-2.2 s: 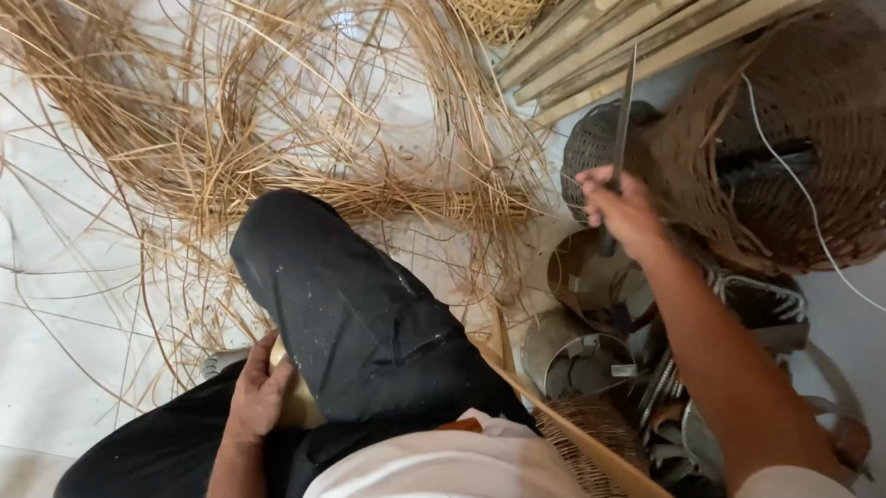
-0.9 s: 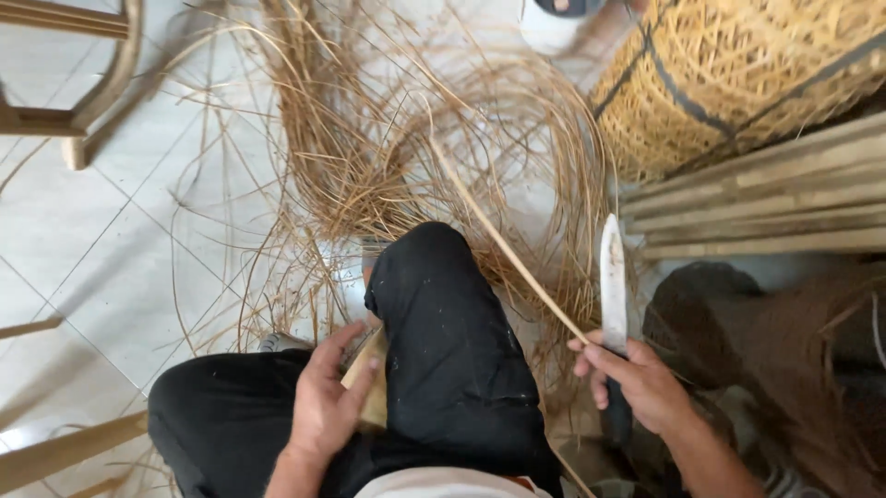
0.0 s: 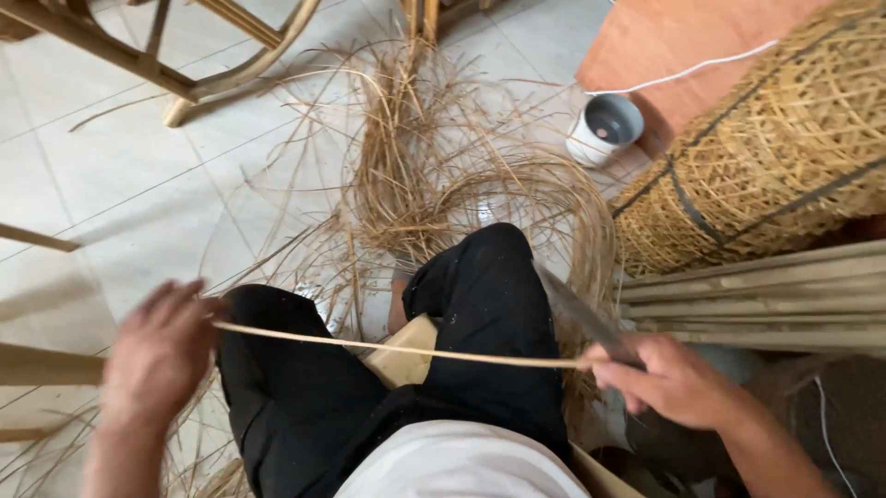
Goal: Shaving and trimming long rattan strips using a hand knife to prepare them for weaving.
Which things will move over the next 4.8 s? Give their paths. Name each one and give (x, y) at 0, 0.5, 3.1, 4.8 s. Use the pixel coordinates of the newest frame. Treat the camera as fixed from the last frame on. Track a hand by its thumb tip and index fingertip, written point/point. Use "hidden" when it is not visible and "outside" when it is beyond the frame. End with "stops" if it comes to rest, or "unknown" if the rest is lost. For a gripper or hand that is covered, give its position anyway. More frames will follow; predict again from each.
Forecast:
long knife with black handle: (588, 321) (584, 271) (587, 260) (536, 279)
long thin rattan strip: (415, 351) (401, 483) (607, 430) (107, 337)
left hand: (219, 329)/(224, 308) (319, 369)/(331, 340) (195, 272)/(199, 279) outside/(106, 384)
right hand: (604, 376)/(589, 376) (577, 310)/(550, 293) (562, 313)/(544, 284) (525, 330)/(504, 304)

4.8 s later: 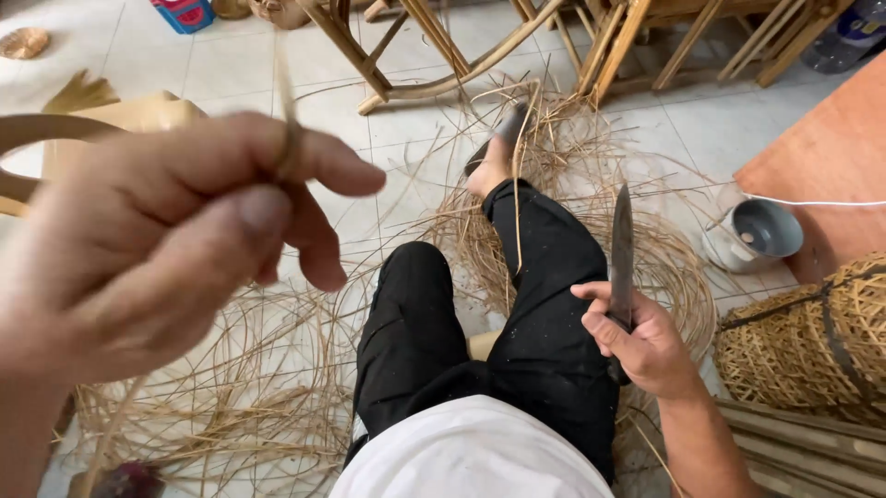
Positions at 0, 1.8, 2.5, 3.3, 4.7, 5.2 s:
long knife with black handle: (622, 281) (637, 293) (472, 310) (463, 315) (627, 260) (646, 243)
long thin rattan strip: (288, 145) hidden (430, 397) (412, 411) (308, 370) (341, 364)
right hand: (590, 325)/(578, 294) (600, 337)/(585, 310) (482, 370)/(466, 365) (456, 362)/(444, 362) (605, 257)/(596, 249) (619, 237)/(615, 227)

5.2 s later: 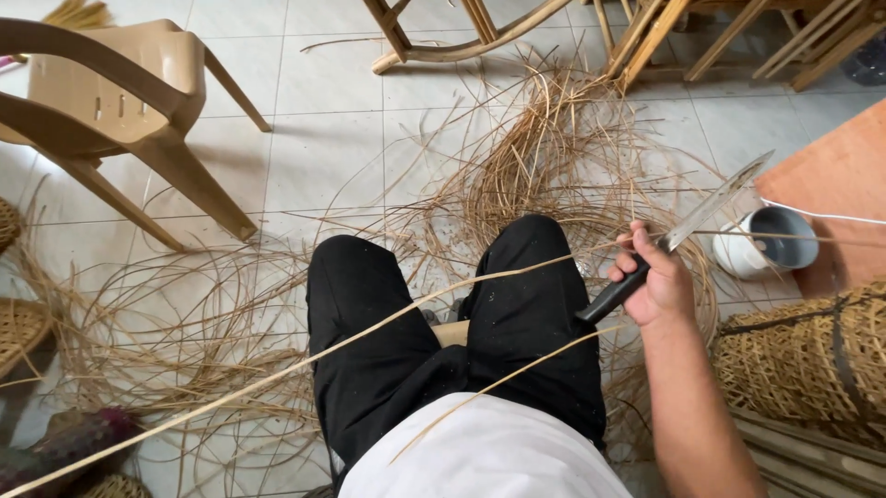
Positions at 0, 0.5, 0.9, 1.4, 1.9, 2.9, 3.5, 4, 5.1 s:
long knife with black handle: (670, 242) (699, 217) (556, 254) (537, 256) (561, 254) (496, 298) (527, 293) (573, 277) (555, 256)
long thin rattan strip: (346, 342) outside (370, 327) (452, 343) (451, 345) (351, 381) (295, 337) (306, 305) (392, 389)
right hand: (642, 233)/(639, 223) (683, 197)/(676, 190) (538, 289)/(506, 277) (480, 314)/(478, 296) (492, 319)/(494, 301) (487, 341)/(475, 347) (517, 322)/(517, 328) (551, 291)/(546, 291) (513, 300)/(500, 282)

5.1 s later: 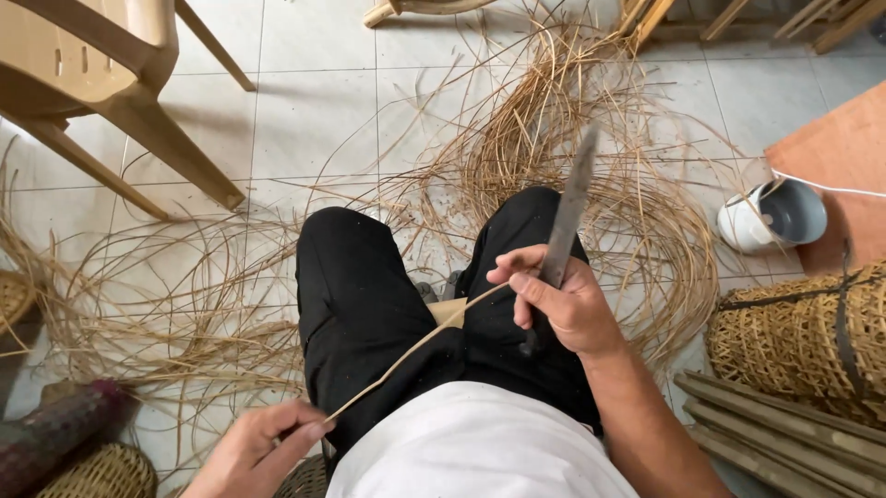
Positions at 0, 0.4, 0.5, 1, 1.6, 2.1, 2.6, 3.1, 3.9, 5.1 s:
long knife with black handle: (562, 238) (587, 227) (596, 219) (570, 228) (527, 269) (627, 250) (709, 246) (528, 289) (582, 249) (430, 326)
long thin rattan strip: (388, 373) (359, 389) (348, 383) (343, 337) (425, 324) (402, 343) (400, 359) (401, 320) (422, 382) (419, 345)
left hand: (319, 433)/(330, 441) (242, 459)/(246, 459) (197, 455)/(198, 453) (121, 432)/(111, 406) (418, 336)/(419, 322) (391, 357)/(388, 345) (331, 399)/(333, 388) (394, 325)/(398, 329) (361, 434)/(369, 443) (432, 348)/(445, 351)
right hand: (516, 284)/(502, 265) (539, 257)/(532, 240) (549, 249)/(543, 232) (529, 250)/(520, 236) (487, 303)/(479, 273) (546, 269)/(556, 235) (677, 221)/(699, 197) (554, 318)/(494, 305) (541, 286)/(531, 274) (461, 361)/(437, 318)

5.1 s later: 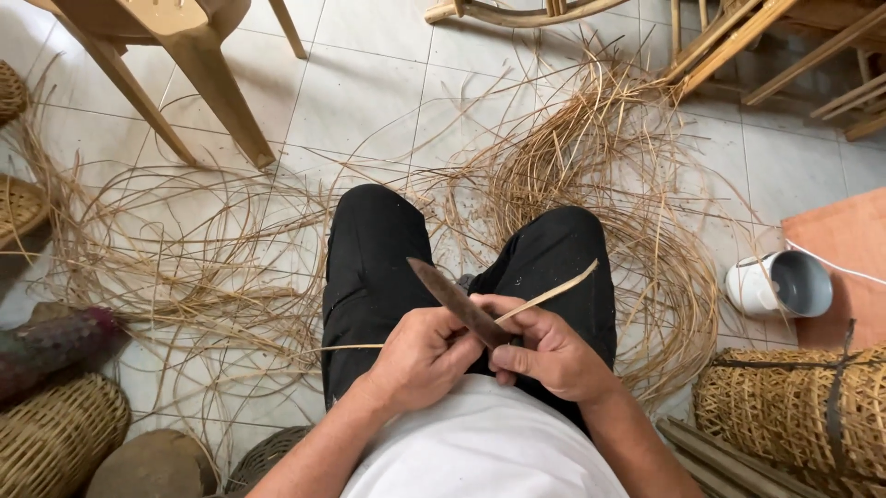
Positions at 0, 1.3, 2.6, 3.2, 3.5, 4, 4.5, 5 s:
long knife with black handle: (475, 318) (493, 297) (567, 318) (578, 294) (581, 311) (576, 303) (547, 291) (472, 310)
long thin rattan strip: (464, 333) (469, 336) (455, 324) (460, 355) (445, 329) (468, 330) (473, 335) (491, 319)
left hand: (480, 339)/(491, 345) (467, 346)/(478, 346) (464, 336)/(468, 338) (454, 367)/(462, 368) (444, 342)/(454, 340) (458, 340)/(459, 344) (457, 349)/(468, 349) (474, 345)/(494, 343)
right hand: (500, 358)/(482, 311) (521, 340)/(498, 294) (555, 325)/(531, 267) (588, 291)/(576, 252) (581, 327)/(558, 278) (571, 316)/(548, 266) (551, 318)/(529, 276) (497, 357)/(474, 302)

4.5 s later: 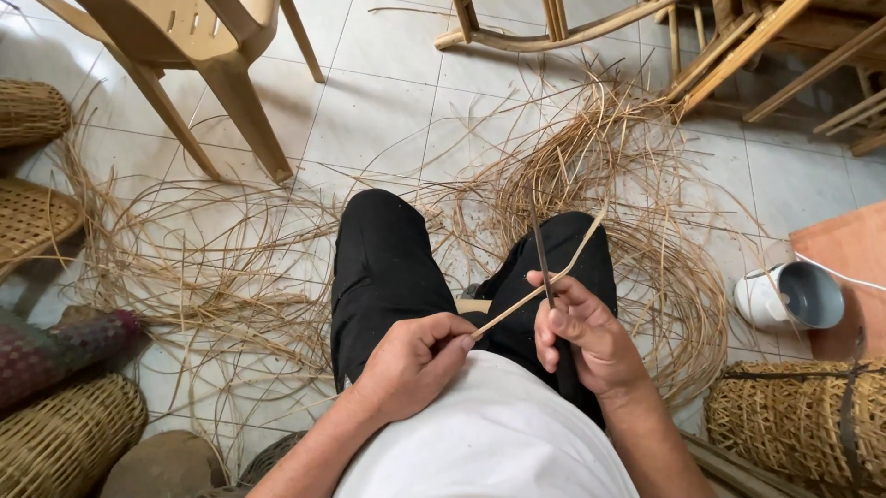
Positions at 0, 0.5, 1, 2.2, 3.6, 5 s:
long knife with black handle: (548, 290) (477, 310) (476, 313) (493, 304) (457, 311) (465, 316)
long thin rattan strip: (478, 333) (495, 318) (499, 317) (491, 319) (487, 306) (509, 317)
left hand: (463, 347)/(474, 348) (478, 342)/(498, 340) (492, 348)/(501, 341) (455, 354)/(468, 345) (456, 334)/(485, 327) (483, 326)/(496, 336)
right hand: (552, 316)/(531, 278) (502, 355)/(479, 303) (496, 352)/(481, 301) (510, 345)/(491, 295) (478, 350)/(460, 306) (491, 348)/(476, 298)

